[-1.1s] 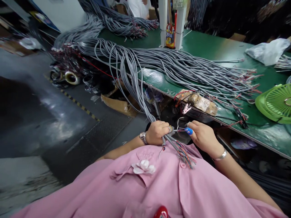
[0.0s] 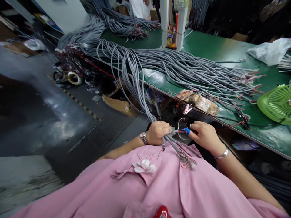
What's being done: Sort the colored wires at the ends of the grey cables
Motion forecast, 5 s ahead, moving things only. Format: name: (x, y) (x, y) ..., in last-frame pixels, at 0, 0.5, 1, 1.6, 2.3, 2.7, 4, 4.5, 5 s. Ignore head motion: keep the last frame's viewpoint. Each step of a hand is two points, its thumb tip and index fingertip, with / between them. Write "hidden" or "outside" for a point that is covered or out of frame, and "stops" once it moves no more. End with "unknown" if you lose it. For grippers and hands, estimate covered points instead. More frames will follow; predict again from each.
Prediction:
bunch of grey cables with colored wire ends: (143, 106) (142, 105) (142, 105) (142, 105) (142, 104) (141, 103) (143, 101) (145, 96) (146, 94)
left hand: (154, 133)/(151, 134) (155, 135)/(150, 135) (155, 134)/(152, 134) (154, 133)/(152, 132) (154, 128)/(153, 126) (152, 127)/(153, 123) (153, 132)/(154, 132) (161, 117)/(161, 116) (163, 115)/(161, 116)
right hand: (170, 130)/(177, 134) (167, 123)/(173, 129) (178, 122)/(178, 121) (164, 127)/(166, 122) (167, 130)/(167, 128) (161, 130)/(163, 133) (165, 124)/(166, 128) (181, 110)/(173, 118) (178, 103)/(173, 110)

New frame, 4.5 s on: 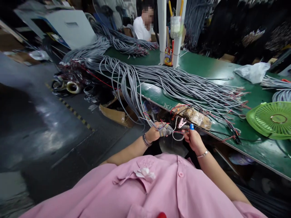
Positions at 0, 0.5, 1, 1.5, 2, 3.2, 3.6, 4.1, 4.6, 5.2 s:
left hand: (154, 133)/(154, 131) (156, 129)/(155, 130) (158, 132)/(156, 133) (154, 137)/(154, 138) (153, 134)/(153, 134) (153, 142)/(153, 143) (150, 143)/(151, 138) (151, 140)/(149, 135) (148, 130)/(146, 133) (147, 141)/(145, 143)
right hand: (173, 125)/(166, 132) (170, 118)/(166, 124) (171, 118)/(167, 124) (173, 120)/(167, 126) (170, 118)/(165, 122) (172, 123)/(168, 128) (164, 143)/(161, 138) (162, 147)/(163, 147) (168, 141)/(165, 137) (158, 139)/(159, 145)

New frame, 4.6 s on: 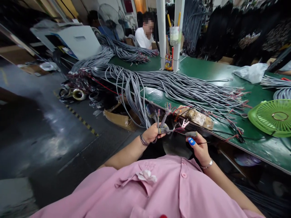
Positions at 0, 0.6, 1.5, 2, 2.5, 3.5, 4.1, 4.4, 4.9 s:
left hand: (152, 130)/(150, 133) (151, 140)/(150, 142) (158, 124)/(157, 127) (160, 126)/(158, 129) (160, 130)/(157, 133) (157, 140)/(155, 142) (157, 127)/(157, 129) (159, 127)/(160, 128) (159, 130)/(160, 132)
right hand: (171, 139)/(169, 136) (162, 139)/(163, 144) (173, 120)/(169, 126) (171, 117)/(169, 123) (172, 117)/(169, 124) (175, 120)/(170, 126) (172, 120)/(169, 125) stops

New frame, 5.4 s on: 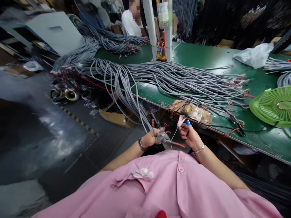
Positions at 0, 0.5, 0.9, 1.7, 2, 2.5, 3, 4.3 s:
left hand: (148, 139)/(151, 140) (147, 137)/(150, 134) (153, 150)/(156, 147) (147, 137)/(151, 143) (149, 137)/(151, 144) (151, 139)/(152, 144) (150, 136)/(151, 141) (149, 140)/(152, 143)
right hand: (169, 121)/(166, 126) (168, 132)/(167, 132) (150, 143)/(149, 139) (156, 137)/(157, 138) (156, 136)/(158, 137) (155, 136)/(157, 138) (155, 136)/(155, 134) (157, 134)/(160, 127)

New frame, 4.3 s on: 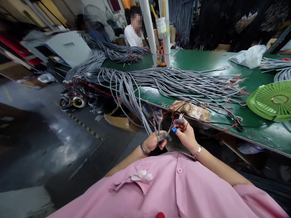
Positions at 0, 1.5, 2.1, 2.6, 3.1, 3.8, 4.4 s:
left hand: (149, 134)/(153, 139) (147, 140)/(147, 147) (151, 135)/(153, 135) (157, 129)/(158, 131) (158, 131)/(158, 134) (152, 142)/(153, 143) (156, 145)/(155, 146)
right hand: (156, 128)/(159, 122) (150, 134)/(151, 134) (166, 119)/(162, 125) unknown

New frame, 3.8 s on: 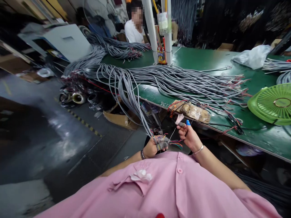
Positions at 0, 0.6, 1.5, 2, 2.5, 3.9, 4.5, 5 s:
bunch of grey cables with colored wire ends: (138, 113) (140, 114) (135, 110) (134, 111) (134, 112) (128, 113) stops
left hand: (150, 143)/(151, 144) (153, 146)/(153, 147) (158, 138)/(158, 138) (146, 152)/(158, 130) (149, 130)/(149, 132) (138, 143)/(145, 148) (143, 132)/(145, 132) (145, 131)/(145, 132)
right hand: (169, 120)/(164, 125) (160, 135)/(158, 134) (153, 132)/(153, 132) (158, 131)/(159, 130) (153, 131)/(153, 126) (140, 132)/(145, 134) (151, 134)/(151, 138) (149, 140)/(149, 140)

